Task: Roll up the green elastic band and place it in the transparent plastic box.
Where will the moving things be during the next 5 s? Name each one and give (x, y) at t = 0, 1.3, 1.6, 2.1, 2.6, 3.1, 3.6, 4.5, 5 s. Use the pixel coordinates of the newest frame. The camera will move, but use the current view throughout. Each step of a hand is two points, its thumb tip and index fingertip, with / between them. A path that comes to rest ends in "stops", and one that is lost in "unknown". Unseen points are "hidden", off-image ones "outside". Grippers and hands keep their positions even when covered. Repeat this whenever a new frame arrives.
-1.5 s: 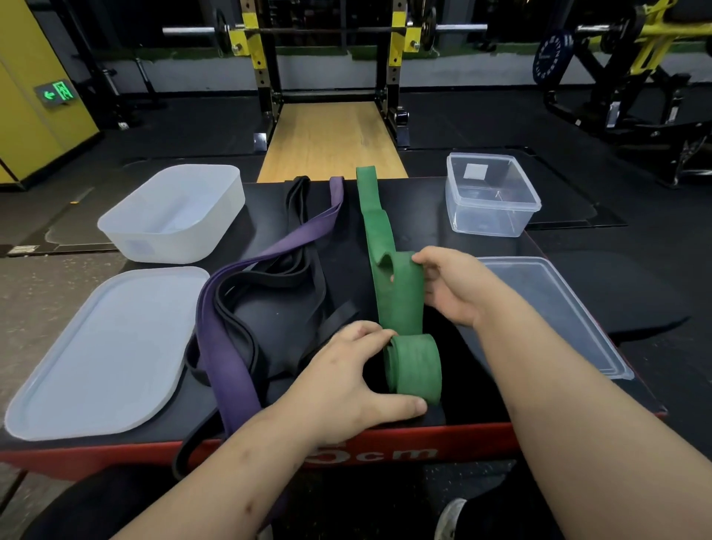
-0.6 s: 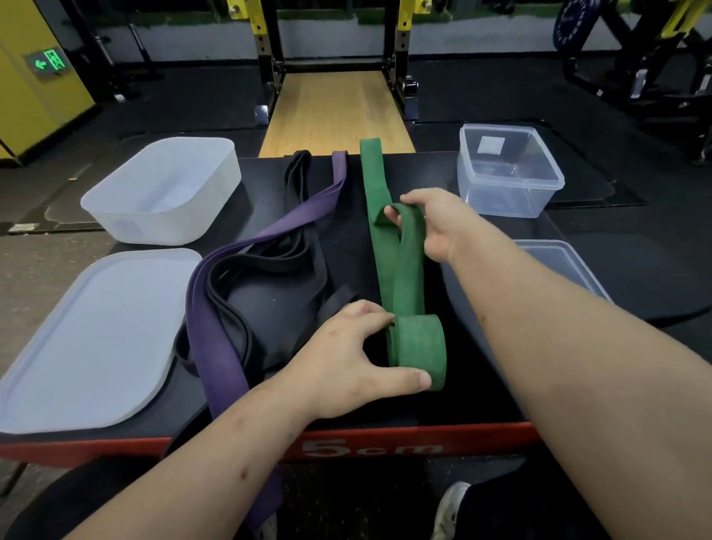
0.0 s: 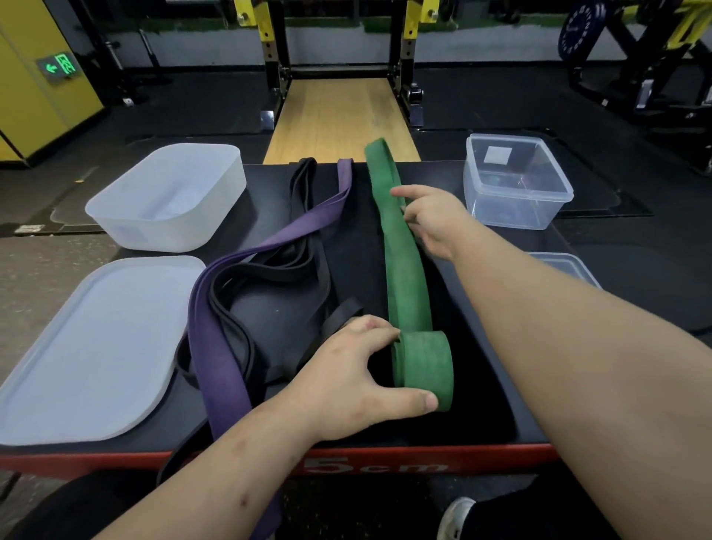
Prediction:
green elastic band: (409, 306) (414, 325) (424, 346) (427, 350) (431, 359) stops
left hand: (437, 400)/(414, 342) (436, 395)/(419, 348) (438, 413)/(427, 364) (434, 434)/(416, 339) (432, 448)/(424, 343) (431, 453)/(424, 341) (434, 451)/(421, 337) (435, 460)/(424, 333) (436, 454)/(415, 334)
right hand: (411, 229)/(389, 204) (466, 406)/(424, 325) (437, 458)/(435, 342) (441, 439)/(436, 340) (443, 444)/(435, 344) (444, 446)/(435, 346) (443, 444)/(438, 341) (441, 444)/(436, 342) (439, 444)/(434, 351)

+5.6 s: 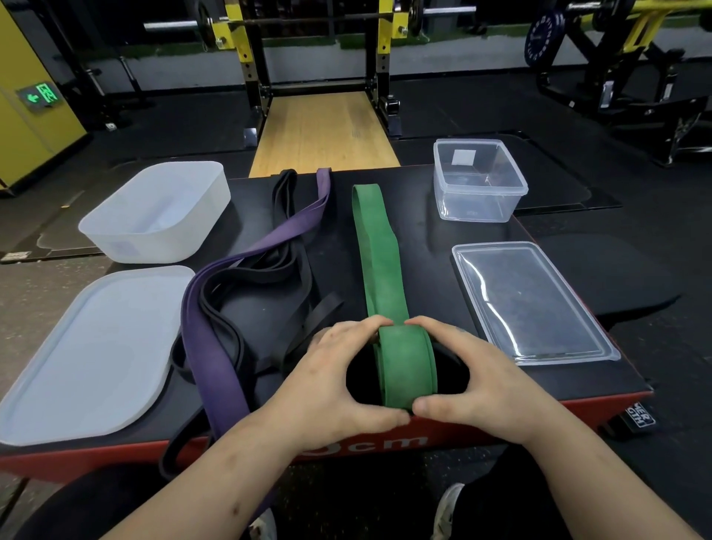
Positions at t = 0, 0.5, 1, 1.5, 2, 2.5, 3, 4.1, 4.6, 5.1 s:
left hand: (406, 421)/(396, 320) (407, 419)/(389, 317) (417, 423)/(398, 321) (406, 414)/(393, 321) (403, 409)/(388, 316) (405, 412)/(390, 316) (407, 416)/(392, 317) (406, 421)/(384, 311) (405, 428)/(387, 307) (406, 426)/(387, 306)
right hand: (412, 411)/(405, 318) (410, 408)/(404, 320) (415, 420)/(407, 324) (411, 421)/(401, 319) (414, 427)/(406, 311) (411, 425)/(402, 314) (413, 429)/(404, 313) (413, 407)/(406, 319) (410, 417)/(404, 315) (411, 411)/(402, 317)

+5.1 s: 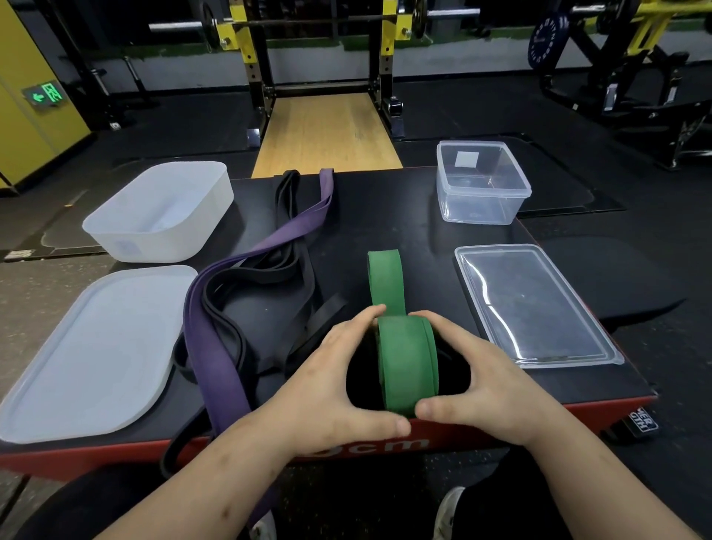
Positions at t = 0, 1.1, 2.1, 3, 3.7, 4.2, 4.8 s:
green elastic band: (405, 354) (414, 359) (406, 335) (395, 327) (404, 344) (416, 349) (397, 347)
left hand: (408, 428)/(390, 307) (412, 431)/(396, 307) (407, 362)/(387, 298) (393, 376)/(394, 284) (414, 383)/(410, 296) (418, 339)/(407, 282) (400, 400)/(389, 289)
right hand: (413, 413)/(405, 319) (422, 402)/(413, 316) (414, 345)/(409, 307) (415, 369)/(414, 263) (399, 407)/(404, 283) (395, 404)/(400, 287) (398, 402)/(394, 308)

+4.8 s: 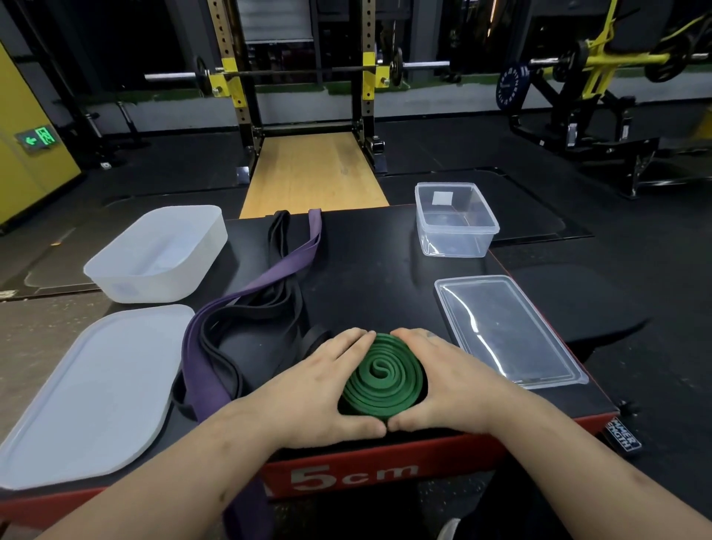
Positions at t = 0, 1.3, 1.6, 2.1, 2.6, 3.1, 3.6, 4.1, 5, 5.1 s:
green elastic band: (383, 376) (437, 202) (457, 192) (445, 214) (440, 216) (443, 216) (442, 220) (428, 214) (425, 200) (425, 200)
transparent plastic box: (455, 220) (455, 220) (455, 220) (450, 217) (451, 217) (451, 219) (451, 219) (432, 219) stops
left hand: (387, 427)/(374, 323) (428, 213)/(415, 180) (430, 217)/(427, 193) (436, 225)/(436, 228) (438, 225)/(436, 227) (438, 226)/(434, 230) (433, 226)/(429, 230) (450, 239)/(434, 237) (452, 237)/(431, 212) (453, 237)/(430, 214)
right hand: (385, 429)/(380, 341) (436, 225)/(439, 192) (449, 207)/(468, 189) (439, 223)/(460, 203) (437, 225)/(456, 223) (431, 223)/(444, 215) (441, 218)/(445, 211) (458, 205)/(444, 209) (467, 224)/(448, 231) (456, 229)/(443, 233)

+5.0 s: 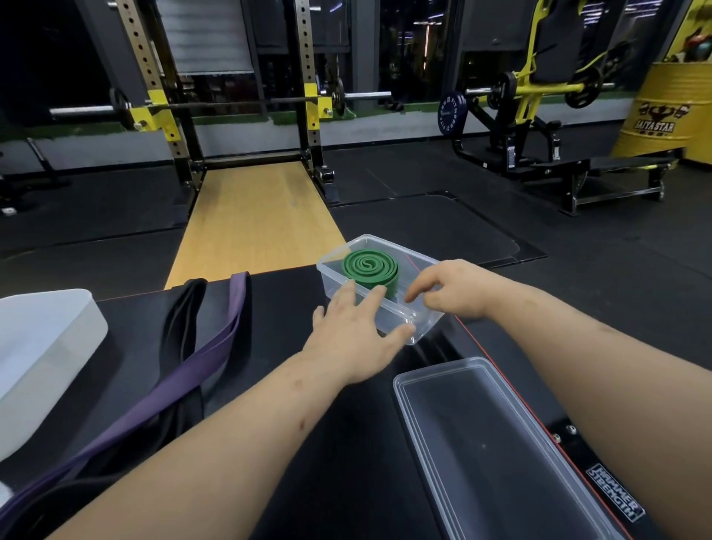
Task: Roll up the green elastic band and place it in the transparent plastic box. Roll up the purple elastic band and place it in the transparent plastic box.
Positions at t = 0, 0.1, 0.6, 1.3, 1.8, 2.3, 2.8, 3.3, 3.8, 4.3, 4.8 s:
green elastic band: (370, 269) (370, 269) (392, 274) stops
purple elastic band: (170, 392) (170, 392) (170, 392) (170, 392) (170, 392) (170, 392) (170, 392) (170, 392) outside outside (169, 530)
black elastic band: (176, 414) (176, 414) (176, 414) (176, 414) (176, 414) (214, 523) (242, 504) (310, 489) (257, 538) outside outside
transparent plastic box: (384, 287) (383, 288) (399, 293) stops
left hand: (410, 322)/(380, 282) (412, 323)/(379, 285) (380, 313)/(381, 313) (320, 353)/(314, 321) outside outside outside/(210, 519) outside/(169, 506) (58, 463)/(59, 467) (129, 414)/(122, 398) (219, 395)/(220, 395)
right hand: (427, 298)/(404, 308) (413, 305)/(398, 311) (423, 298)/(406, 306) (390, 318)/(362, 308) outside/(214, 531) outside (264, 520)/outside (297, 466)/(281, 491) outside/(274, 483) outside outside

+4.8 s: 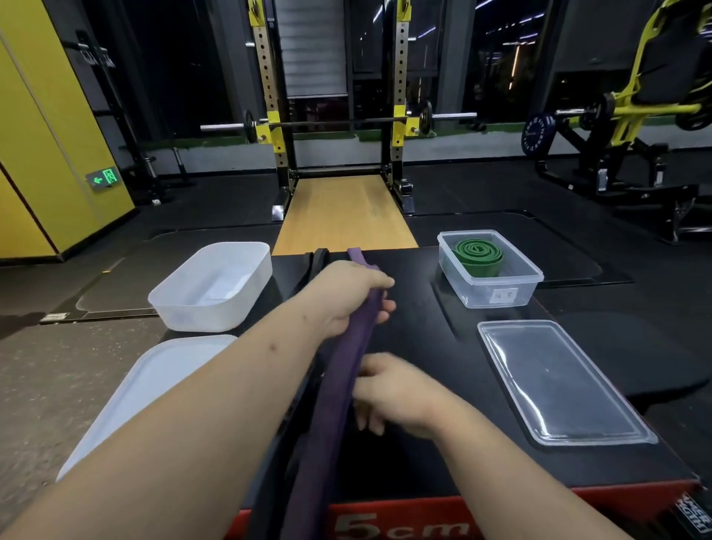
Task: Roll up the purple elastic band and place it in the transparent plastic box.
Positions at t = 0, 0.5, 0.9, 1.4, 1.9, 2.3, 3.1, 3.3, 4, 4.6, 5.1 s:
purple elastic band: (345, 362) (398, 367) (462, 334) (432, 342) (396, 330) (399, 298) (401, 325) (406, 331) (404, 351) (414, 362) (406, 363)
black elastic band: (300, 418) (300, 418) (307, 406) (269, 356) stops
left hand: (389, 282)/(387, 285) (418, 318)/(418, 315) (392, 342)/(385, 381) (377, 342)/(382, 352) (400, 326)/(412, 323) (405, 314)/(407, 313) (402, 357)/(419, 335) (409, 362)/(423, 344) (403, 348)/(411, 335) (407, 370)/(410, 343) (411, 382)/(400, 383)
right hand: (346, 387)/(334, 393) (416, 338)/(401, 342) (464, 275)/(450, 284) (414, 292)/(410, 297) (400, 275)/(395, 301) (393, 232)/(388, 222) (395, 270)/(400, 247) (410, 302)/(412, 298) (412, 329)/(412, 311) (427, 384)/(413, 371) (418, 420)/(412, 396)

